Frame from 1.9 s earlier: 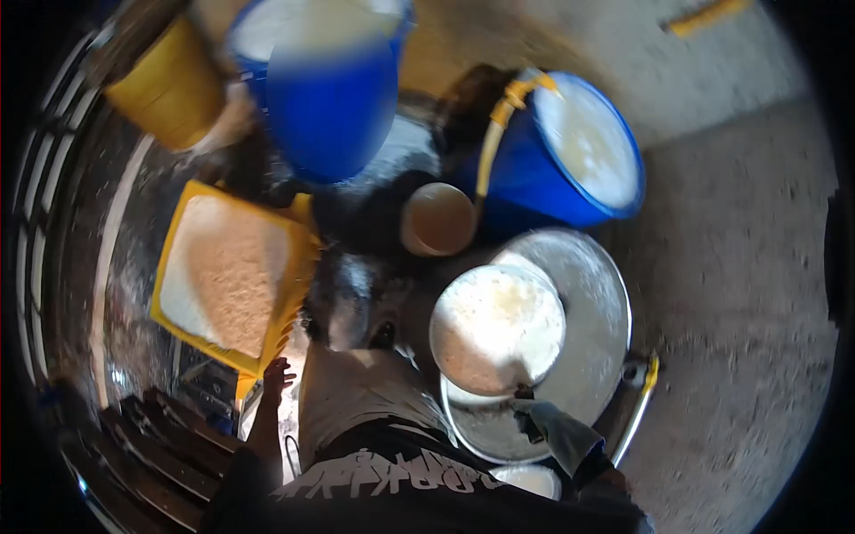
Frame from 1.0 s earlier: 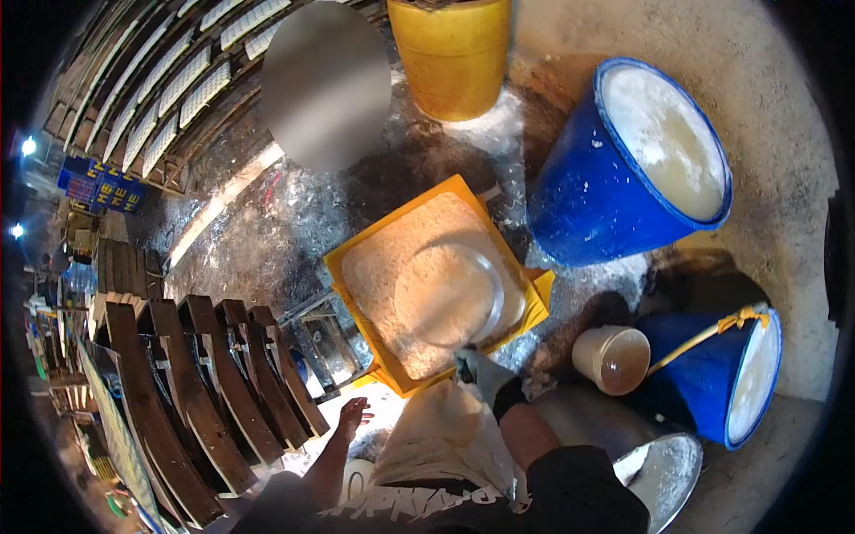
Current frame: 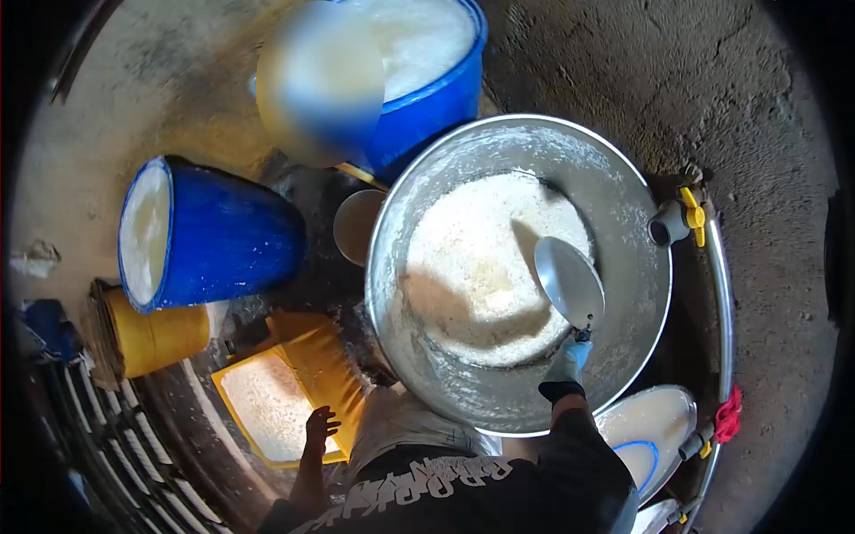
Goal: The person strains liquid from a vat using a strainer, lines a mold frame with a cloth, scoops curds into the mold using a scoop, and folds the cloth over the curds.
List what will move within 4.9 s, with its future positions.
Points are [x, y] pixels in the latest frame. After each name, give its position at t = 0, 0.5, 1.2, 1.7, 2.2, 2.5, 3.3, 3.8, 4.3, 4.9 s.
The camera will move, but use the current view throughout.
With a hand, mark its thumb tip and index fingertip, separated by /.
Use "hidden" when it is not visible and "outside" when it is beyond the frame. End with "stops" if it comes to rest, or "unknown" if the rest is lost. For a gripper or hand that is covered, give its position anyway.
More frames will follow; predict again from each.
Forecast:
round metal scoop with black handle: [569, 283] [496, 322] [464, 331] [305, 402] [254, 426] [241, 408] [533, 241] [518, 243] [458, 268] [438, 351]
left hand: [322, 414]/[328, 409] [335, 399]/[331, 400] [335, 436]/[339, 432] [335, 470]/[340, 467] [322, 487]/[329, 483] [332, 488]/[340, 486] [311, 437]/[315, 434] [331, 408]/[332, 406] [331, 428]/[333, 426] [339, 452]/[343, 449]
right hand: [575, 331]/[579, 335] [531, 356]/[534, 358] [517, 398]/[526, 399] [355, 452]/[359, 456] [285, 443]/[287, 443] [270, 430]/[271, 433] [512, 311]/[516, 316] [510, 291]/[509, 294] [480, 324]/[487, 327] [487, 426]/[496, 428]

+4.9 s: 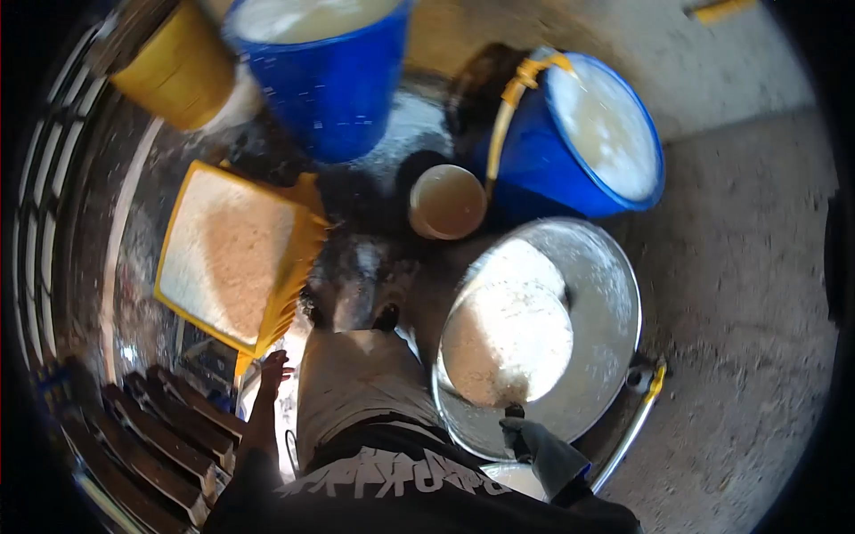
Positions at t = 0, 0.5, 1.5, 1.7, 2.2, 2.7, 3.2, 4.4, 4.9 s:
round metal scoop with black handle: [508, 344] [322, 284] [256, 175] [422, 159] [578, 332] [526, 288] [542, 293] [216, 245] [311, 184]
left hand: [283, 353]/[286, 353] [227, 372]/[233, 372] [216, 360]/[222, 362] [220, 337]/[223, 334] [327, 321]/[325, 317] [356, 316]/[350, 311] [311, 336]/[310, 334] [254, 361]/[255, 363] [239, 380]/[245, 376]
right hand: [503, 420]/[508, 424] [321, 360]/[328, 364] [260, 223]/[265, 224] [399, 230]/[412, 221] [551, 346]/[554, 350] [514, 307]/[514, 311] [529, 349]/[534, 360] [219, 277]/[222, 279] [348, 222]/[362, 214]

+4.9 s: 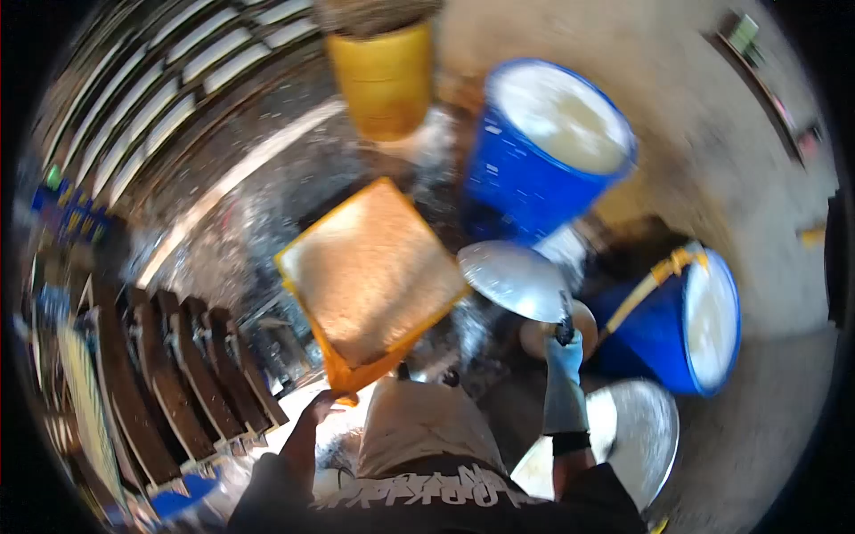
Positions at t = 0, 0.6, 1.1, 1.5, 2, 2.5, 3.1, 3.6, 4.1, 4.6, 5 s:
round metal scoop with black handle: [514, 280] [581, 392] [564, 391] [564, 391] [564, 391] [564, 391] hidden hidden hidden hidden hidden
large yellow lining cloth: [373, 283] [379, 297] [376, 300] [370, 314] [389, 340] [362, 287] [364, 273] [372, 277] [357, 250] [345, 233] [356, 259]
left hand: [344, 393]/[349, 392] [347, 408]/[348, 406] [334, 431]/[335, 430] [278, 482]/[273, 479] [300, 450]/[300, 440] [241, 357]/[234, 348] [262, 285]/[265, 289] [281, 265]/[288, 267] [268, 249]/[268, 256] [259, 260]/[253, 253] [305, 318]/[302, 316]
right hand: [549, 333]/[560, 332] [606, 423]/[614, 416] [472, 362]/[473, 362] [442, 346]/[436, 346] [637, 327]/[632, 321] [531, 162]/[529, 166] [409, 156]/[408, 160] [374, 175]/[380, 182] [369, 157]/[373, 160] [411, 146]/[410, 145] [380, 292]/[381, 300]

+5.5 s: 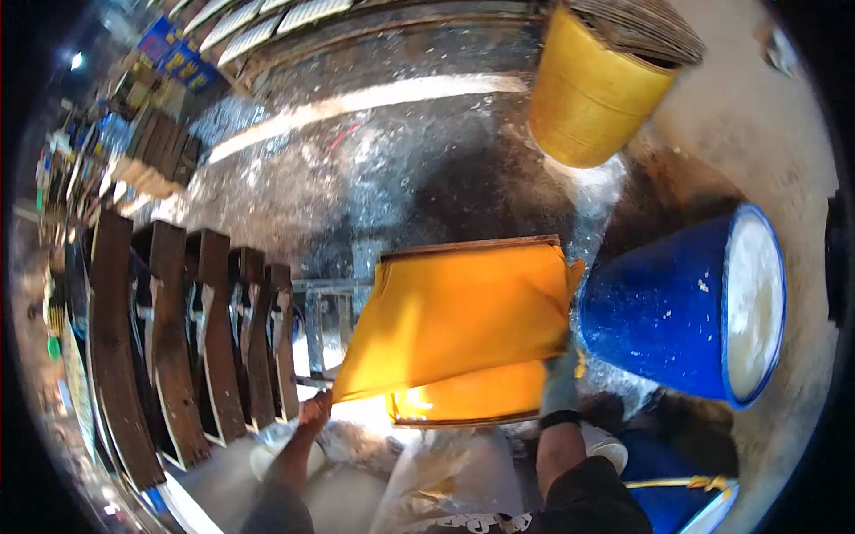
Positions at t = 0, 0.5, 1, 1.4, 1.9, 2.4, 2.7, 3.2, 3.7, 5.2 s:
large yellow lining cloth: [465, 330] [479, 333] [470, 352] [470, 352] [470, 352] [470, 352] [470, 352] [470, 352] [474, 330] [474, 338]
yellow and black checkered woven mat: [76, 380] [76, 380] [76, 380] [67, 370] [118, 458] [233, 400] [455, 335] [475, 339] [453, 266] [453, 266]
left hand: [330, 402]/[330, 399] [389, 407]/[373, 382] [221, 483]/[223, 475] [86, 465]/[98, 460] unknown
right hand: [570, 337]/[559, 331] [604, 384]/[600, 385] [548, 368]/[544, 369] [384, 415]/[385, 410] unknown

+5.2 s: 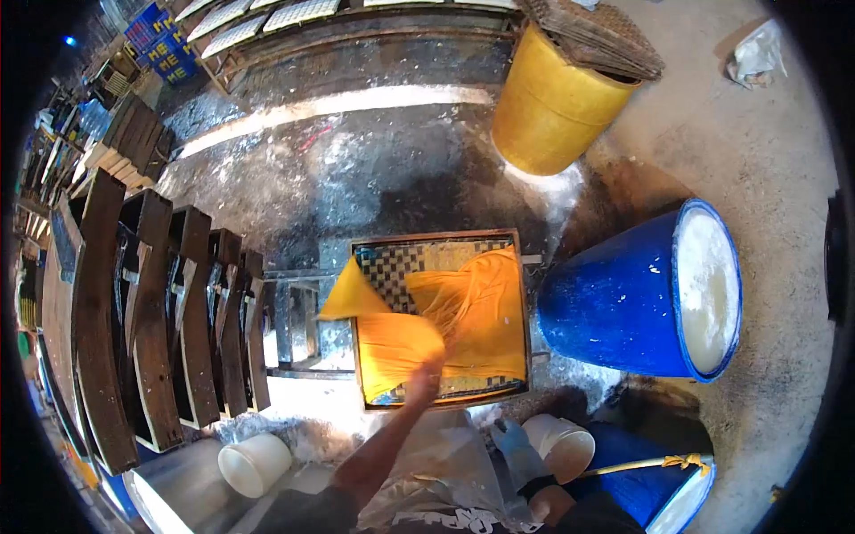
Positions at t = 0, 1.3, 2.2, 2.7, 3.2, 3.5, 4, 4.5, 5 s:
large yellow lining cloth: [438, 327] [431, 327] [465, 282] [465, 282] [465, 282] [465, 282] hidden hidden hidden
wooden plank lid with battens: [63, 287] hidden [71, 319] [89, 391] [172, 411] [385, 323] [489, 287] [479, 286] [503, 289]
left hand: [441, 379]/[436, 363] [427, 260]/[422, 259] unknown
right hand: [493, 427]/[499, 422] [530, 410]/[529, 407] [401, 380]/[402, 375] [124, 457]/[132, 448] [316, 408]/[314, 386] [493, 326]/[490, 324] [556, 304]/[554, 304] [552, 311]/[554, 307] [541, 351]/[541, 350]

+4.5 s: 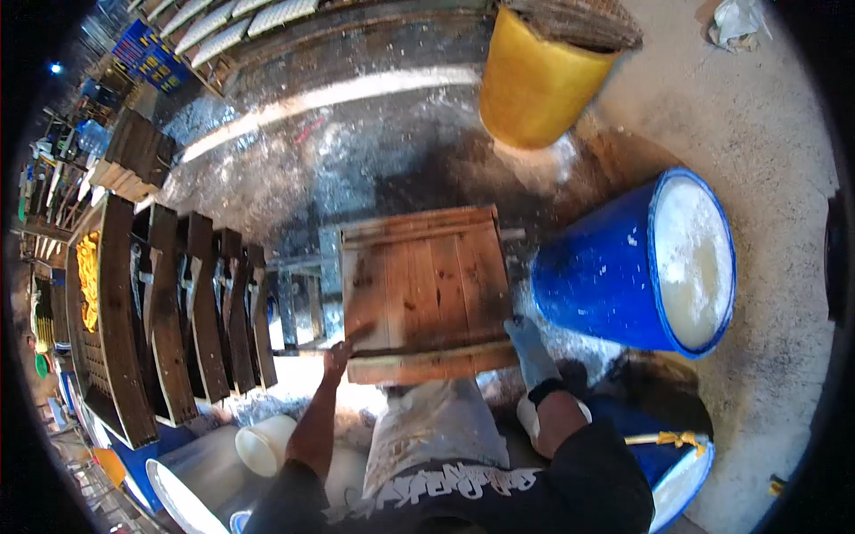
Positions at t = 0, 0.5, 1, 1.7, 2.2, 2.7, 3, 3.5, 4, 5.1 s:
square wooden mold frame with slatted bottom: [104, 320] [104, 320] [114, 353] [223, 372] [259, 373] [302, 361] [328, 359] [338, 356] [332, 359] [313, 386]
crumpled yellow cloth: [88, 278] [88, 278] [117, 257] [188, 306] [246, 327] [288, 318] [303, 317] [306, 312] [302, 314] [286, 339]
left hand: [343, 342]/[345, 342] [187, 412]/[158, 404] [180, 428]/[169, 424] [161, 460]/[169, 438] [162, 422]/[176, 404] [197, 355]/[218, 344] [220, 330]/[238, 338] [224, 329]/[234, 335] [217, 347]/[224, 343] [233, 423]/[221, 408]
right hand: [509, 323]/[515, 316] [495, 366]/[498, 364] [335, 337]/[338, 316] [317, 306]/[305, 303] [403, 338]/[404, 331] [419, 396]/[423, 388] [426, 391]/[426, 382] unknown

